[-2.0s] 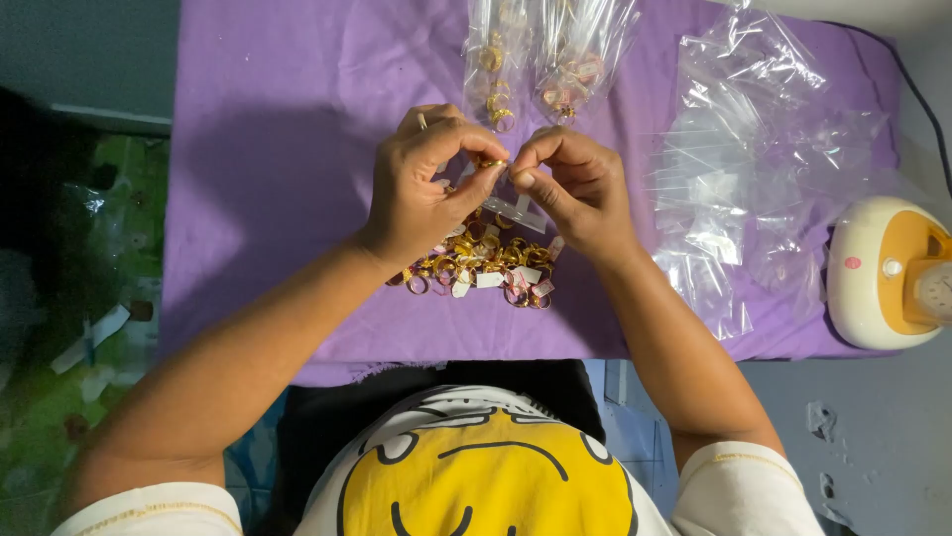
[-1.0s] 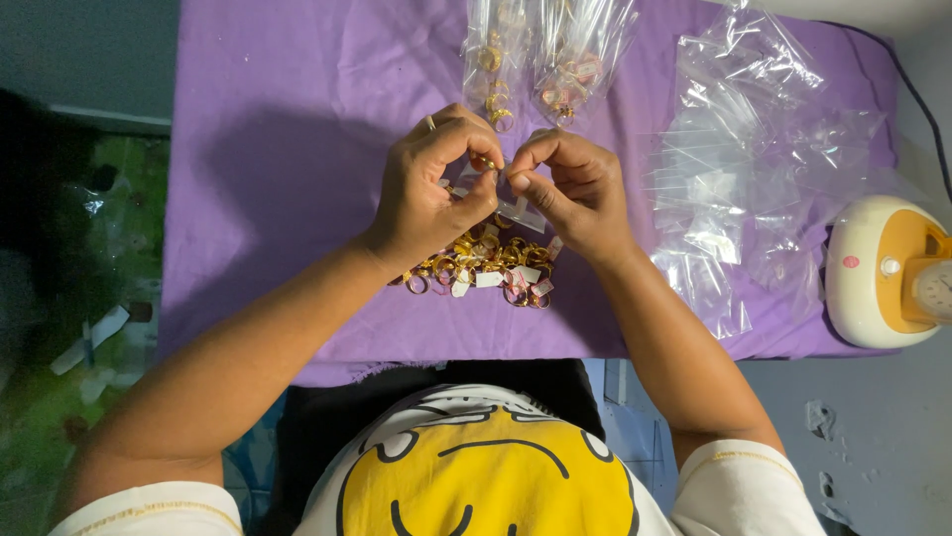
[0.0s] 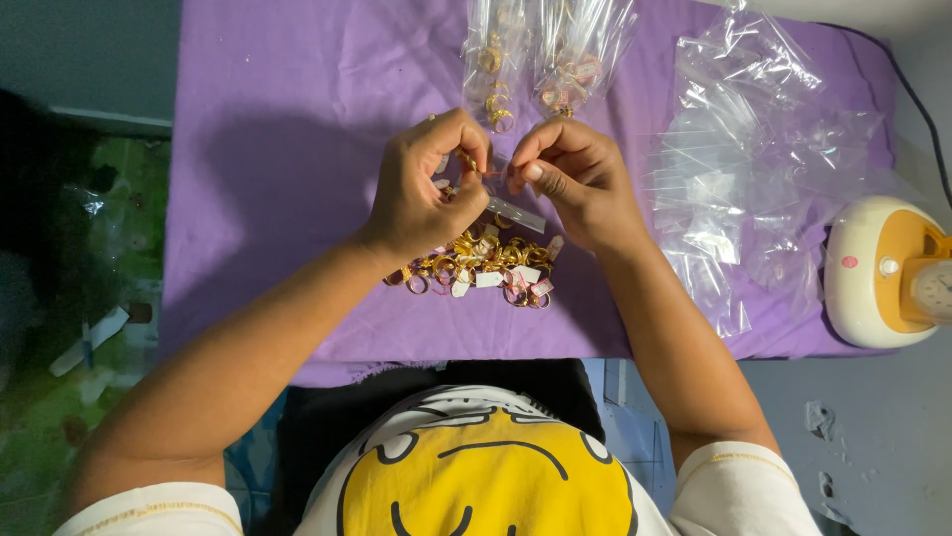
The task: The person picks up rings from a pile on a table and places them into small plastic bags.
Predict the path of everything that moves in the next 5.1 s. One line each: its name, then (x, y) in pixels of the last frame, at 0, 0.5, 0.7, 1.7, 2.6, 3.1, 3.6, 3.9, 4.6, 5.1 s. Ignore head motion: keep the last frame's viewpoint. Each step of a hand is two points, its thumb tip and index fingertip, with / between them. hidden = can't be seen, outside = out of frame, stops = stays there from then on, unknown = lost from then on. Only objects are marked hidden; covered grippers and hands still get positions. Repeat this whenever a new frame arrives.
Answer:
gold ring with white tag: hidden (519, 158) (521, 154) (518, 162) (547, 147) (527, 153) (578, 159) (571, 132) hidden hidden
gold ring: (470, 162) (455, 146) (457, 138) (451, 155) (485, 139) hidden hidden hidden (439, 143) hidden
small clear plastic bag: (507, 199) (507, 199) (507, 199) (507, 199) (507, 199) (505, 191) (503, 173) (510, 152) (507, 144) (519, 159)
left hand: (476, 177)/(479, 176) (460, 160)/(485, 167) (486, 163)/(485, 158) (501, 172)/(504, 168) (480, 135)/(508, 144) (496, 187)/(481, 135) (492, 169)/(490, 158) (483, 151)/(474, 132) (499, 154)/(464, 58) (520, 157)/(496, 172)
right hand: (519, 165)/(515, 157) (526, 164)/(533, 140) (530, 153)/(531, 142) (541, 153)/(541, 137) (560, 132)/(563, 136) (574, 121)/(571, 127) (590, 105)/(593, 110) (571, 118)/(556, 112) (558, 130)/(566, 138) (554, 121)/(550, 151)

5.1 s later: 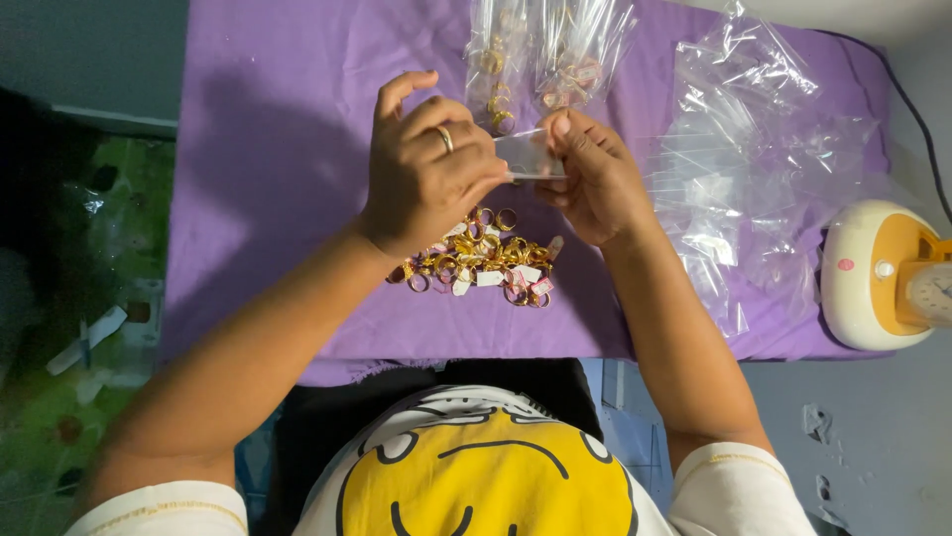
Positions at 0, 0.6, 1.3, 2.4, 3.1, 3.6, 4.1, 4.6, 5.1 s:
gold ring with white tag: hidden (597, 146) (564, 141) (572, 121) (555, 143) (537, 156) (514, 173) (511, 170) (510, 163)
small clear plastic bag: (524, 155) (516, 163) (520, 162) (511, 164) (508, 174) (509, 176) (507, 206) (502, 192) (501, 186)
left hand: (523, 156)/(499, 171) (501, 158)/(499, 160) (499, 163)/(499, 163) (497, 154)/(492, 157) (500, 166)/(497, 170) (509, 171)/(497, 167) (514, 207)/(515, 185) (503, 183)/(505, 169) (501, 176)/(504, 162)
right hand: (557, 121)/(553, 150) (601, 105)/(613, 86) (548, 162)/(556, 124) (576, 123)/(578, 116) (569, 139)/(573, 134) (538, 151)/(549, 144) (508, 190)/(522, 182) (579, 162)/(560, 131) (580, 128)/(550, 131)

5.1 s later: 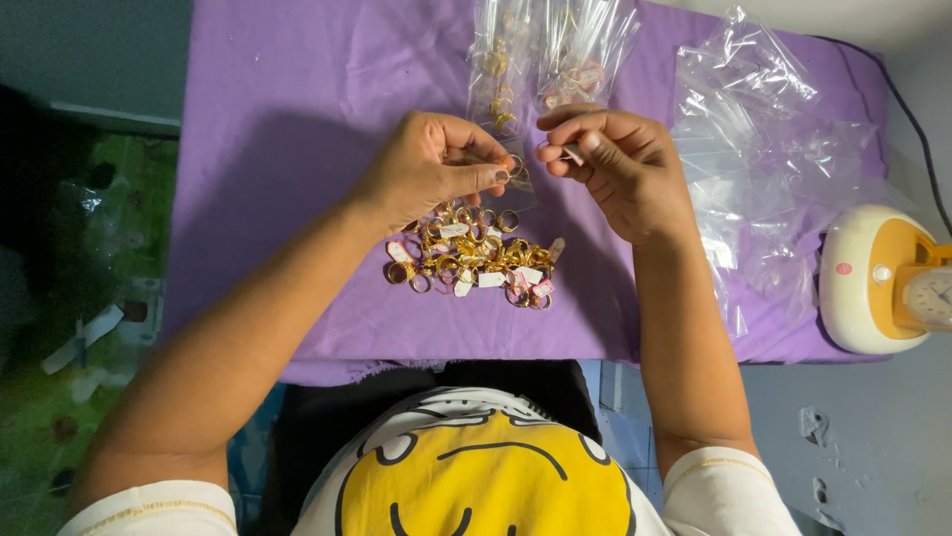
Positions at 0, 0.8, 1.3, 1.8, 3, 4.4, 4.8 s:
left hand: (505, 178)/(507, 164) (504, 173)/(509, 163) (503, 170)/(506, 160) (506, 178)/(512, 169) (511, 173)/(513, 158) (506, 154)/(506, 141) (506, 154)/(508, 139)
right hand: (584, 131)/(553, 133) (548, 159)/(564, 138) (591, 136)/(610, 130) (587, 144)/(605, 139) (555, 160)/(570, 147) (556, 143)/(535, 137) (557, 150)/(535, 141)

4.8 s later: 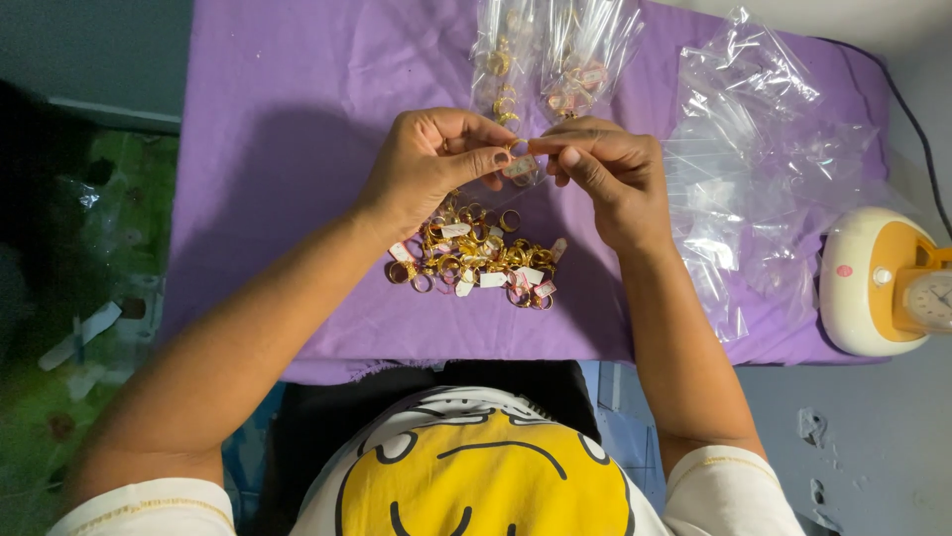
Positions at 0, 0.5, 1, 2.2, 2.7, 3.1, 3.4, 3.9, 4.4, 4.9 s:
gold ring with white tag: (518, 152) (510, 146) (506, 152) (488, 190) (484, 193) (482, 196) (489, 181) (505, 178) (508, 173) (509, 169)
small clear plastic bag: (512, 174) (500, 175) (495, 179) (485, 195) (487, 200) (486, 194) (495, 170) (508, 163) (511, 152) (517, 141)
left hand: (509, 155)/(511, 139) (510, 152)/(512, 137) (507, 156)/(506, 139) (512, 172)/(514, 157) (529, 198)/(525, 178) (508, 151)/(508, 147) (488, 130)/(486, 133) (509, 158)/(508, 149) (501, 155)/(501, 155) (499, 149)/(499, 145)
right hand: (561, 151)/(538, 141) (559, 153)/(533, 145) (553, 157)/(524, 153) (523, 198)/(500, 173) (495, 224)/(481, 219) (524, 189)/(517, 179) (539, 158)/(592, 121) (506, 163)/(514, 153) (515, 160)/(531, 131) (512, 160)/(526, 125)

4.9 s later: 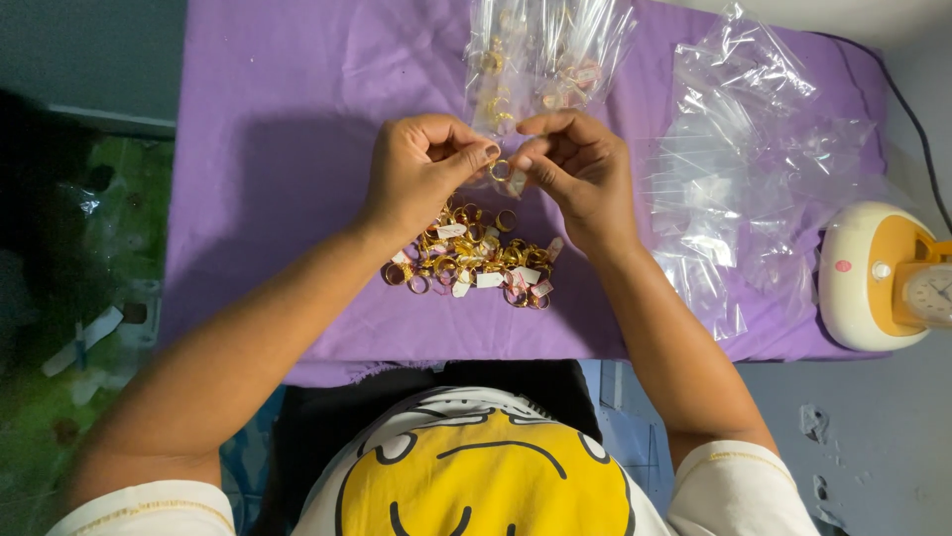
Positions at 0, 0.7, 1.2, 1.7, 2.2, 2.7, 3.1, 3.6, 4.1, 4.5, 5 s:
gold ring with white tag: (501, 170) (503, 155) (561, 110) (560, 119) stops
small clear plastic bag: (509, 141) (510, 122) (573, 81) (571, 87) (571, 87) (576, 81) stops
small clear plastic bag: hidden hidden hidden hidden hidden hidden hidden (680, 212) (689, 177) (633, 152) (503, 192)
left hand: (493, 149)/(492, 145) (495, 160)/(494, 131) (473, 145)/(485, 117) (474, 142)/(486, 118) (477, 145)/(490, 123) (477, 147)/(490, 126) (494, 144)/(473, 159) (486, 144)/(473, 161) (497, 151)/(490, 163) (512, 172)/(504, 185) (501, 168)/(493, 167)
right hand: (505, 160)/(519, 125) (514, 157)/(531, 131) (600, 110)/(610, 103) (574, 128)/(587, 127) (561, 133)/(600, 122) (603, 118)/(632, 105) (707, 168)/(718, 148) (683, 215)/(673, 195) (702, 147)/(700, 141) (638, 108)/(646, 123) (527, 133)/(535, 117)

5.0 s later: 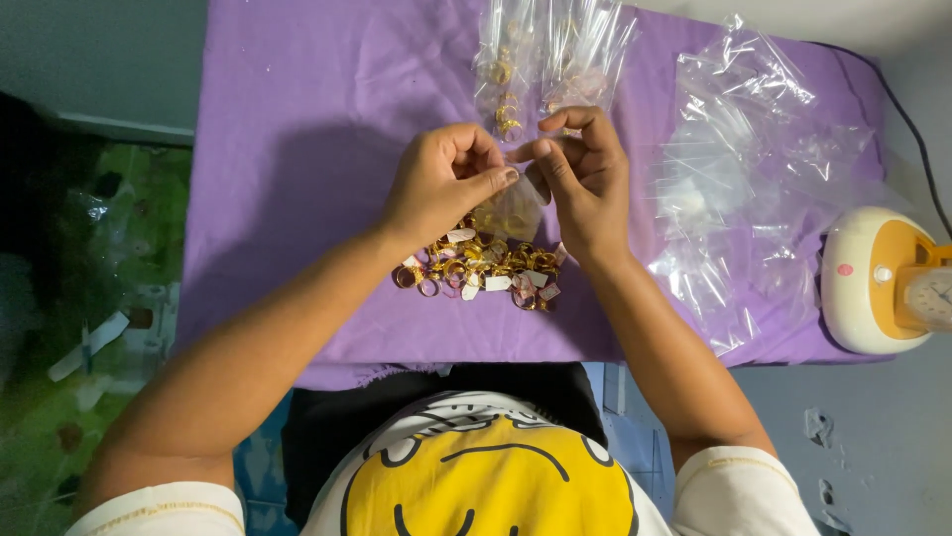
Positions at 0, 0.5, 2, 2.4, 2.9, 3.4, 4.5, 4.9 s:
small clear plastic bag: (513, 197) (506, 188) (502, 174) (499, 174) (492, 177) (514, 161) (526, 145) (525, 143)
left hand: (511, 174)/(503, 173) (512, 165)/(508, 159) (521, 168)/(517, 150) (502, 146)/(505, 138) (498, 137)/(498, 139) (527, 161)/(524, 133) (506, 142)/(534, 127) (512, 151)/(524, 130)
right hand: (537, 140)/(545, 124) (520, 160)/(526, 154) (506, 191)/(495, 164) (520, 178)/(505, 146) (510, 194)/(496, 185) (533, 167)/(514, 154) (517, 166)/(511, 150) (523, 155)/(524, 151)

